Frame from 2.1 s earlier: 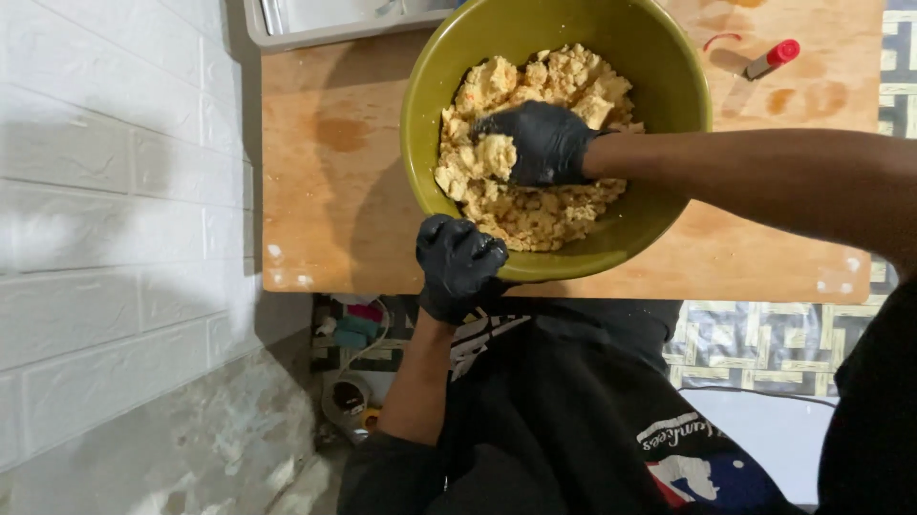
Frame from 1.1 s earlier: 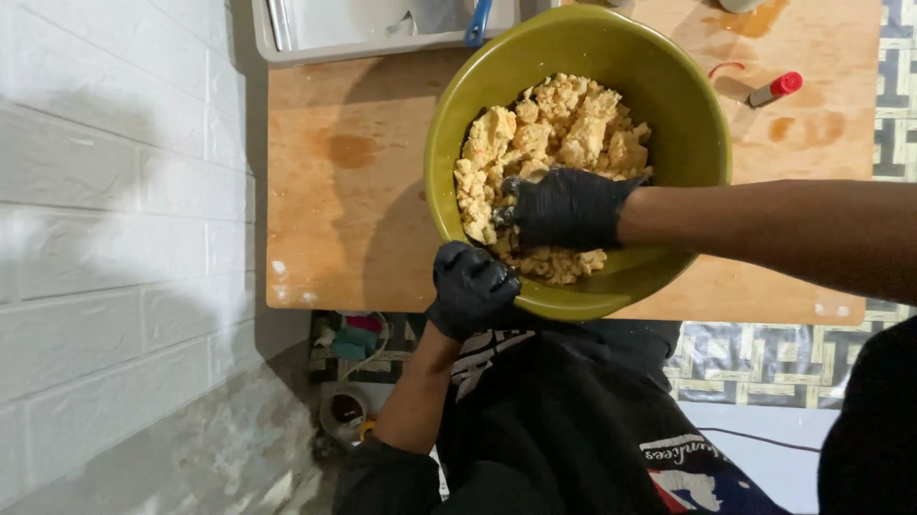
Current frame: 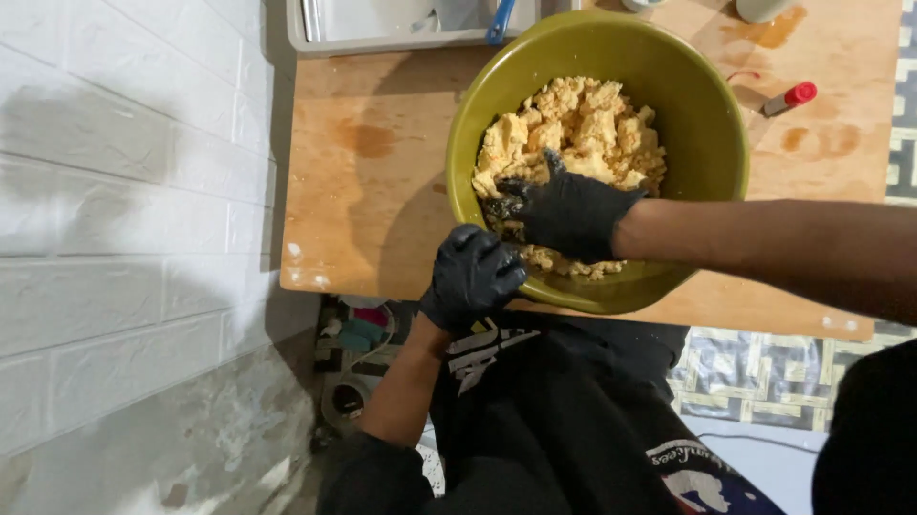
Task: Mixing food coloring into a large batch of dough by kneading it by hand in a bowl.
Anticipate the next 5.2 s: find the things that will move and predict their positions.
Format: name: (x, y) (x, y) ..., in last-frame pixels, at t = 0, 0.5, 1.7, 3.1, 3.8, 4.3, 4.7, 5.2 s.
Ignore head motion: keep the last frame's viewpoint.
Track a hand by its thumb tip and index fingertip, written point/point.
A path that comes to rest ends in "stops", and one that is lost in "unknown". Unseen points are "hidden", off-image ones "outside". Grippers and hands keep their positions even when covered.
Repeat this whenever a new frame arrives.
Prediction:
olive green mixing bowl: (598, 162) (597, 167) (591, 152) (591, 147) (595, 164) (586, 156) (616, 173) (615, 174)
crumbly yellow dough: (569, 172) (571, 179) (559, 167) (560, 160) (567, 178) (563, 169) (586, 182) (586, 187)
left hand: (531, 264)/(516, 255) (538, 265)/(520, 268) (532, 258)/(507, 260) (543, 273)/(522, 264) (542, 283)/(530, 272) (543, 284)/(513, 270) (600, 284)/(577, 289) (581, 307)/(557, 272)
right hand: (515, 238)/(508, 222) (534, 208)/(528, 192) (577, 206)/(547, 163) (523, 217)/(506, 175) (537, 224)/(512, 205) (500, 196)/(517, 188) (541, 222)/(533, 152) (623, 237)/(564, 168)

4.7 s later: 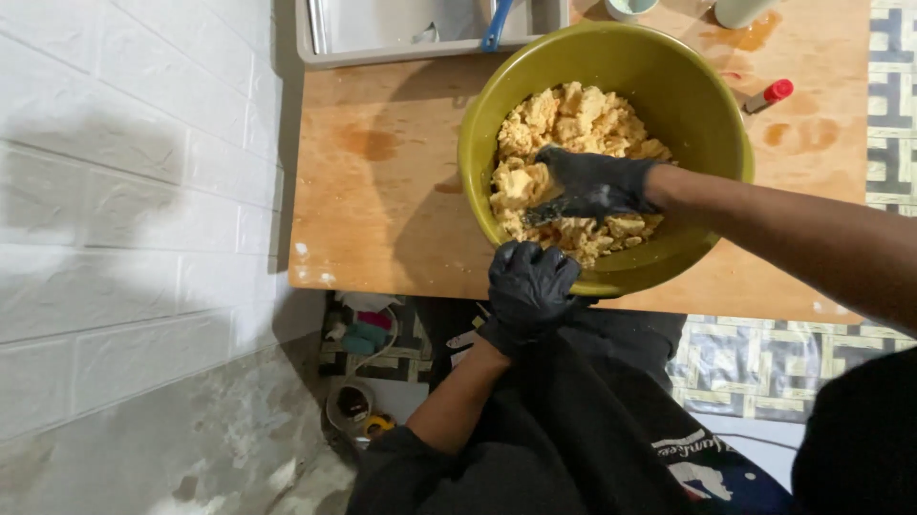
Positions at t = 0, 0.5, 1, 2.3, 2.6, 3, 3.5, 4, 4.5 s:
olive green mixing bowl: (605, 159) (604, 160) (601, 148) (596, 143) (607, 140) (605, 155) (609, 153) (601, 153) (583, 162)
crumbly yellow dough: (579, 172) (580, 178) (576, 173) (576, 162) (578, 167) (579, 175) (579, 173) (574, 166) (557, 178)
left hand: (595, 264)/(573, 271) (577, 287)/(553, 256) (584, 279)/(560, 255) (568, 256)/(547, 248) (569, 256)/(548, 252) (579, 266)/(546, 266) (625, 274)/(599, 281) (580, 274)/(571, 272) (531, 279)/(513, 262)
right hand: (538, 211)/(528, 146) (617, 224)/(558, 161) (579, 152)/(526, 145) (527, 207)/(534, 154) (538, 187)/(531, 141) (594, 166)/(584, 90) (612, 216)/(591, 112) (613, 207)/(612, 127) (579, 213)/(541, 157)

